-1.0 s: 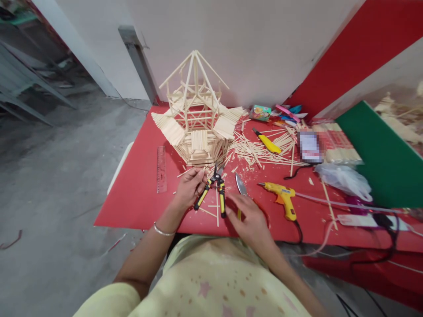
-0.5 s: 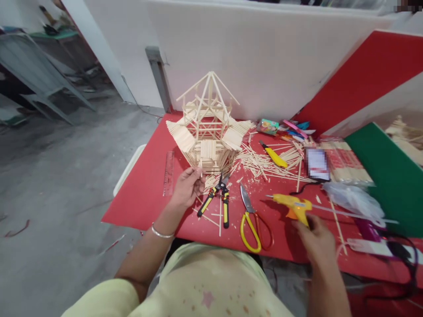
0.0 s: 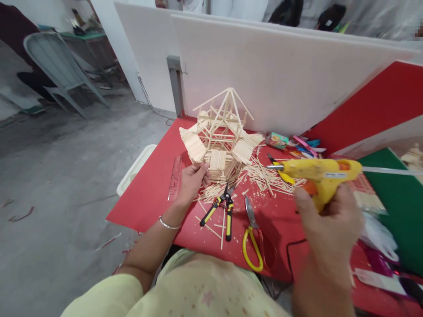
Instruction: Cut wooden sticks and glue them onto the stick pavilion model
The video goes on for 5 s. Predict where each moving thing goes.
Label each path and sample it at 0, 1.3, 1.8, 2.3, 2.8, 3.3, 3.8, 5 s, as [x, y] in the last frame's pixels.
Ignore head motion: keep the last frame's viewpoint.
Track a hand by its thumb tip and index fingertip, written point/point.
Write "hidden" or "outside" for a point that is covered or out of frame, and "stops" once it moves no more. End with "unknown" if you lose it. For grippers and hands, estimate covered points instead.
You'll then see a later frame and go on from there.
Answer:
yellow hot glue gun: [322, 174] [248, 145] [235, 144] [227, 144] stops
right hand: [286, 183]/[307, 189] [241, 162]/[261, 148] [239, 159]/[250, 144] [238, 159]/[242, 146] [239, 158]/[242, 148] [239, 155]/[243, 144] [238, 155]/[245, 145] [236, 155]/[241, 144]

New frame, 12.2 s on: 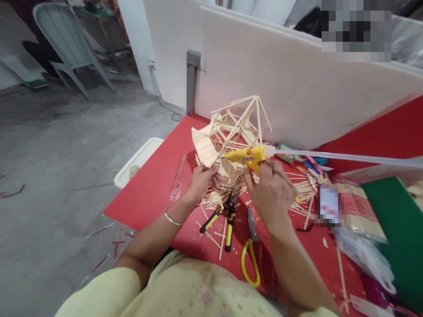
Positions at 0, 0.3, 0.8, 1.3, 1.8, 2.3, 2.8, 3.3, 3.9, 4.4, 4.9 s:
yellow hot glue gun: [250, 156] [250, 156] [250, 156] [250, 158] [284, 184] [315, 255] [288, 241] [287, 236] [287, 240] stops
left hand: [222, 166]/[220, 173] [221, 166]/[219, 173] [222, 166]/[219, 174] [220, 166]/[218, 176] [219, 174]/[219, 179] [231, 213]/[232, 219] [253, 226]/[249, 232] [277, 227]/[276, 222] [259, 216]/[262, 216] [213, 199]/[213, 200] [213, 198]/[213, 201]
right hand: [251, 170]/[260, 158] [251, 170]/[260, 158] [251, 170]/[260, 159] [248, 170]/[261, 159] [279, 202]/[303, 193] [319, 277]/[325, 268] [295, 256]/[303, 254] [303, 245]/[302, 235] [285, 234]/[278, 225] [247, 210]/[245, 208] [246, 181]/[245, 182]

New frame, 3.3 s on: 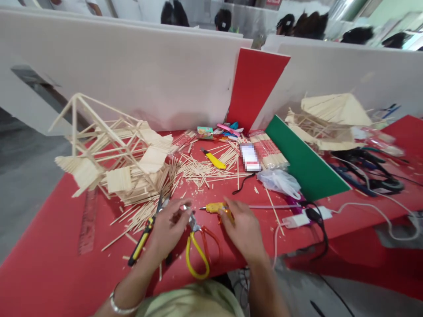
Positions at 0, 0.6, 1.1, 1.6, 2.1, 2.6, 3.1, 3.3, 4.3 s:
thin wooden stick: hidden hidden hidden hidden [140, 210] [128, 213] [104, 204] [103, 197] [103, 188]
left hand: [190, 210]/[192, 204] [183, 207]/[187, 205] [131, 220]/[135, 220] [134, 218]/[139, 220] [138, 215]/[146, 213] [120, 224]/[128, 220] [92, 201]/[101, 204] [94, 195]/[103, 198] [103, 192]/[110, 196]
right hand: [223, 210]/[224, 200] [209, 209]/[205, 203] [169, 209]/[173, 207] [167, 179]/[170, 180] [145, 216]/[146, 218] [130, 212]/[136, 200] [113, 214]/[113, 203] [112, 206]/[107, 191] [112, 197]/[107, 175]

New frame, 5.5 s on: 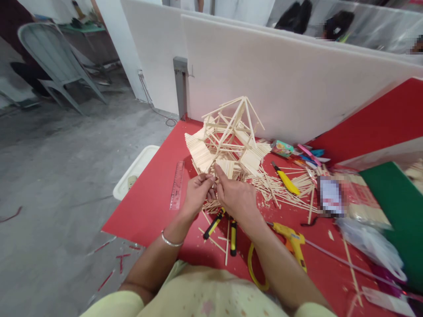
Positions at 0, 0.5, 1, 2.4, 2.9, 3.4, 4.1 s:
black and yellow cutting pliers: [223, 216] [223, 216] [223, 216] [259, 242] [257, 240] [255, 238] [249, 236]
thin wooden stick: [213, 172] [213, 172] [213, 172] [255, 221] [254, 219] [253, 222] [245, 224]
left hand: [217, 178]/[215, 181] [217, 178]/[214, 181] [217, 179]/[215, 180] [255, 236]/[252, 234] [256, 229]/[252, 228] [250, 229]/[251, 230] [242, 231]/[243, 233]
right hand: [219, 183]/[219, 163] [219, 183]/[218, 163] [218, 183]/[218, 162] [239, 266]/[237, 260] unknown

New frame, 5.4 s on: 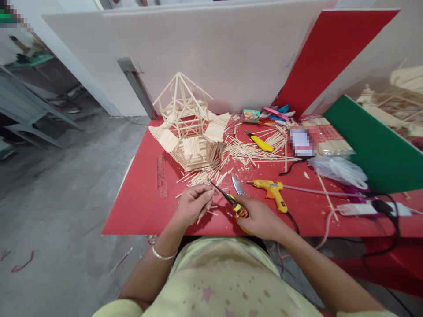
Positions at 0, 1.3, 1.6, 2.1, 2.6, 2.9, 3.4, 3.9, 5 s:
black and yellow cutting pliers: [235, 204] [232, 203] [227, 199] [223, 199] [219, 195] [217, 192] [219, 198] [215, 196] [228, 201]
thin wooden stick: [220, 180] [218, 184] [218, 185] [217, 184] [216, 177] [213, 175] [214, 180] [207, 176] [191, 171]
left hand: [214, 191]/[216, 196] [210, 195]/[212, 200] [208, 193]/[214, 194] [207, 192]/[211, 196] [208, 183]/[204, 194] [206, 180]/[200, 190] [210, 187]/[201, 195] [205, 184]/[197, 193] [197, 174]/[197, 172]
right hand: [240, 216]/[228, 202] [237, 221]/[227, 209] [231, 211]/[232, 188] [227, 212]/[225, 192] [218, 213]/[216, 204] [217, 211]/[215, 202] [219, 216]/[214, 204] [218, 216]/[214, 206] [224, 215]/[219, 203]

